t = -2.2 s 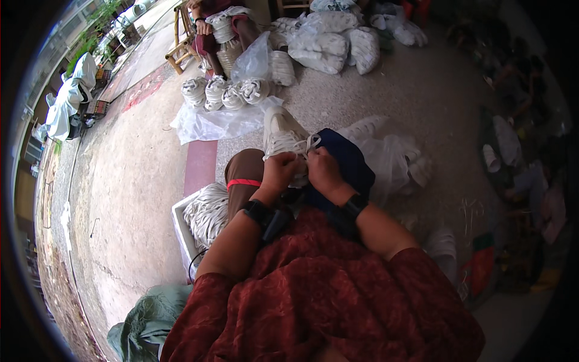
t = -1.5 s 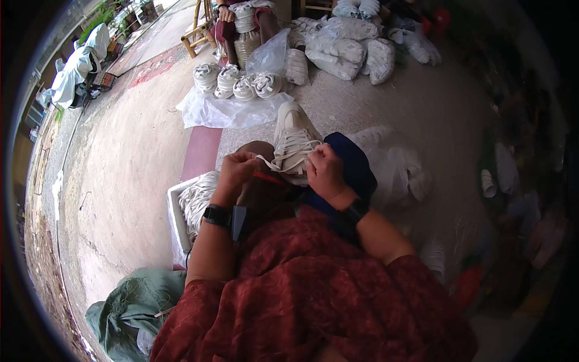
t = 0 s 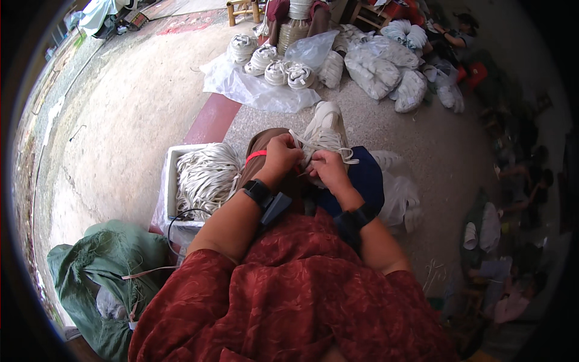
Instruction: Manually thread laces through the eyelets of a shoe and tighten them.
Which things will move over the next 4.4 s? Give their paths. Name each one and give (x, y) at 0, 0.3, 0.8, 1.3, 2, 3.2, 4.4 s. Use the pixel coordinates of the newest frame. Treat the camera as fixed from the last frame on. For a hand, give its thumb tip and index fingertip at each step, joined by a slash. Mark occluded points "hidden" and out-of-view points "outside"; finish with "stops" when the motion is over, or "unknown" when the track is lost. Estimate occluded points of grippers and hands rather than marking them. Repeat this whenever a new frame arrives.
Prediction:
white shoe upper: (324, 138) (325, 137) (328, 137) (326, 142) (366, 138) (328, 130) (329, 137)
stack of white shoe uppers: hidden hidden hidden hidden (324, 140) (280, 103) (289, 113)
white shoelace: (318, 148) (323, 147) (328, 147) (325, 156) (376, 131) (336, 131) (332, 139)
left hand: (301, 153)/(299, 150) (303, 150)/(302, 150) (308, 157)/(305, 155) (304, 160)/(301, 137) (285, 139)/(282, 126) (274, 123)/(275, 105) (281, 134)/(284, 119)
right hand: (313, 163)/(310, 164) (312, 163)/(309, 160) (311, 158)/(313, 158) (325, 197)/(322, 194) (364, 154)/(362, 138) (337, 160)/(333, 153) (319, 178)/(321, 171)

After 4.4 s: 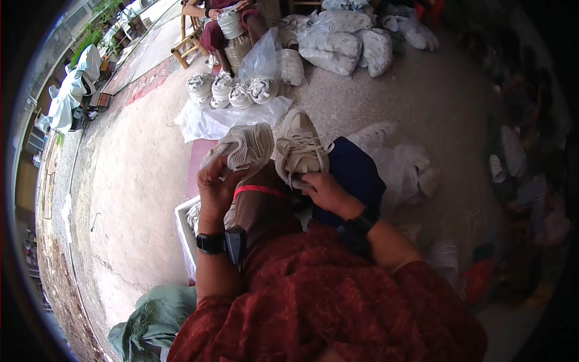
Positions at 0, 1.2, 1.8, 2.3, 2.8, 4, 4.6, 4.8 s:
stack of white shoe uppers: (242, 149) (306, 147) (297, 143) (294, 145) (302, 151) (301, 157) stops
white shoelace: hidden hidden hidden hidden hidden hidden (204, 208) (147, 204)
left hand: (244, 172)/(240, 158) (288, 190)/(297, 176) (304, 194)/(309, 185) (278, 149)/(274, 141) (294, 172)/(281, 155) (235, 222)/(236, 222) (198, 200)/(201, 204) (129, 209)/(138, 205)
right hand: (306, 191)/(305, 184) (295, 186)/(287, 174) (307, 159)/(315, 147) (301, 156)/(311, 140) (307, 177)/(320, 155) (363, 167)/(366, 157) (360, 166)/(362, 155) (335, 162)/(336, 144)

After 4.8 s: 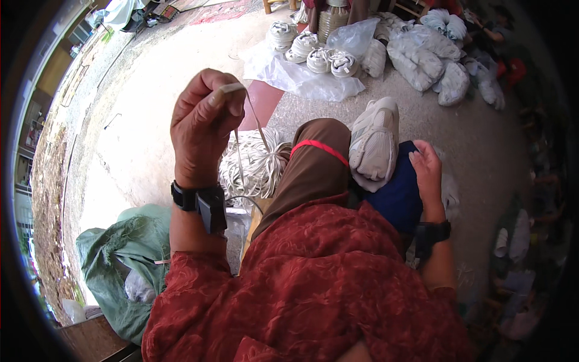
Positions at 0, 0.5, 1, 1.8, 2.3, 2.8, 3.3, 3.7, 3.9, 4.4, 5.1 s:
white shoelace: (244, 98) (354, 102) (326, 182) (388, 175) (379, 181) (363, 178) (366, 156) (374, 139) stops
left hand: (217, 92)/(229, 94) (156, 26)/(163, 26) (176, 147)/(177, 151) (387, 177)/(383, 180) (367, 174)/(364, 179) (354, 164)/(351, 155) (369, 157)/(367, 158) (365, 129)/(362, 135) (363, 128)/(363, 132) (361, 132)/(360, 134) (358, 129)/(354, 132)
right hand: (407, 157)/(412, 142) (425, 187)/(421, 187) (425, 205)/(424, 209) (395, 185)/(390, 191) (392, 189)/(387, 196) (379, 183)/(379, 190) (376, 155)/(378, 163) (374, 136)/(377, 140) (372, 135)/(376, 138) stops

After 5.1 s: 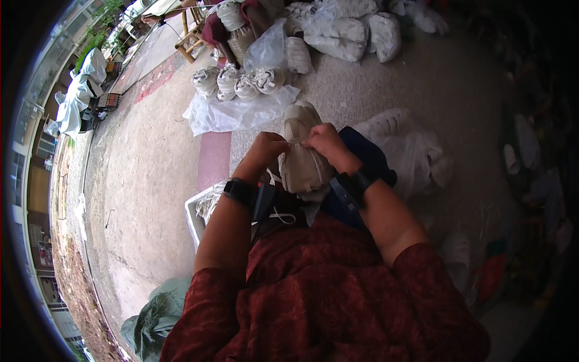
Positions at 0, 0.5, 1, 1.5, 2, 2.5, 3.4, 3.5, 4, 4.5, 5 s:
white shoelace: (306, 149) (307, 149) (310, 149) (311, 154) (298, 140) (303, 142) (308, 137) stops
left hand: (285, 147)/(284, 150) (291, 148)/(291, 146) (288, 144)/(284, 142) (293, 147)/(292, 145) (298, 143)/(293, 142) (299, 143)/(295, 139) (147, 188)/(162, 195) (142, 195)/(157, 200) (137, 245)/(149, 247) (133, 253)/(140, 253) (203, 248)/(206, 251)
right hand: (302, 144)/(308, 144) (303, 144)/(308, 143) (303, 141)/(309, 141) (308, 144)/(311, 143) (304, 144)/(304, 136) (309, 140)/(310, 138) (522, 174)/(521, 173) (517, 176)/(517, 175) (422, 173)/(424, 173) (326, 138)/(328, 139) (315, 132)/(318, 135)

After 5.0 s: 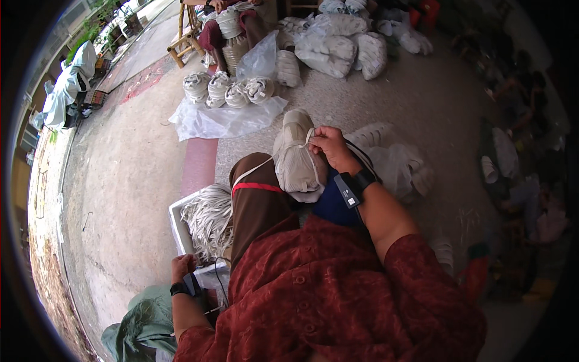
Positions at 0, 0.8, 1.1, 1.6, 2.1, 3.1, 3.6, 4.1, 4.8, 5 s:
white shoelace: (303, 146) (299, 145) (297, 147) (300, 146) (300, 145) (300, 147) (290, 148) (296, 148) (289, 147) (289, 147)
left hand: (187, 254)/(191, 256) (239, 197)/(241, 192) (295, 170)/(295, 160) (300, 159)/(298, 157) (301, 157)/(299, 153) (306, 179)/(303, 177) (260, 164)/(264, 164) (277, 145)/(276, 148) (285, 147)/(282, 144) (284, 145)/(281, 144)
right hand: (310, 138)/(313, 141) (307, 136)/(309, 139) (305, 148)/(307, 147) (308, 148)/(307, 146) (306, 148)/(307, 146) (339, 142)/(338, 123) unknown

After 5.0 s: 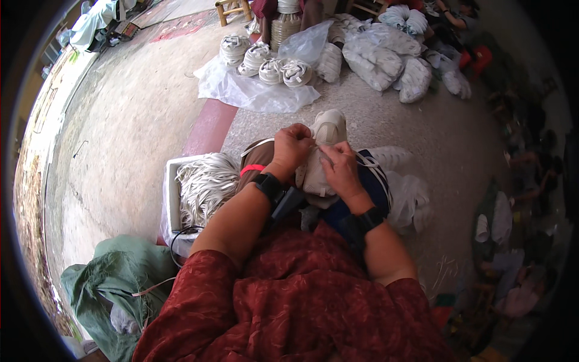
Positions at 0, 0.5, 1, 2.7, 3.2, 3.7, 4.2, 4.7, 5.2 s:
stack of white shoe uppers: (323, 156) (322, 155) (323, 156) (325, 155) (328, 151) (326, 159) (328, 153) (327, 153) (337, 159)
white shoelace: (318, 145) (319, 145) (320, 148) (322, 147) (343, 153) (346, 168) (362, 170) (355, 164) (341, 158)
left hand: (312, 141)/(310, 139) (313, 140)/(309, 138) (312, 154)/(311, 149) (311, 150)/(315, 145) (308, 152)/(313, 149) (311, 151)/(309, 148) (327, 175)/(329, 171) (324, 201)/(331, 195) (340, 162)/(334, 160)
right hand: (323, 160)/(322, 146) (322, 154)/(324, 145) (319, 149)/(329, 144) (322, 157)/(322, 154) (314, 157)/(317, 160) (415, 246)/(414, 249) (424, 197)/(419, 210) (387, 171)/(382, 168) (341, 160)/(336, 159)

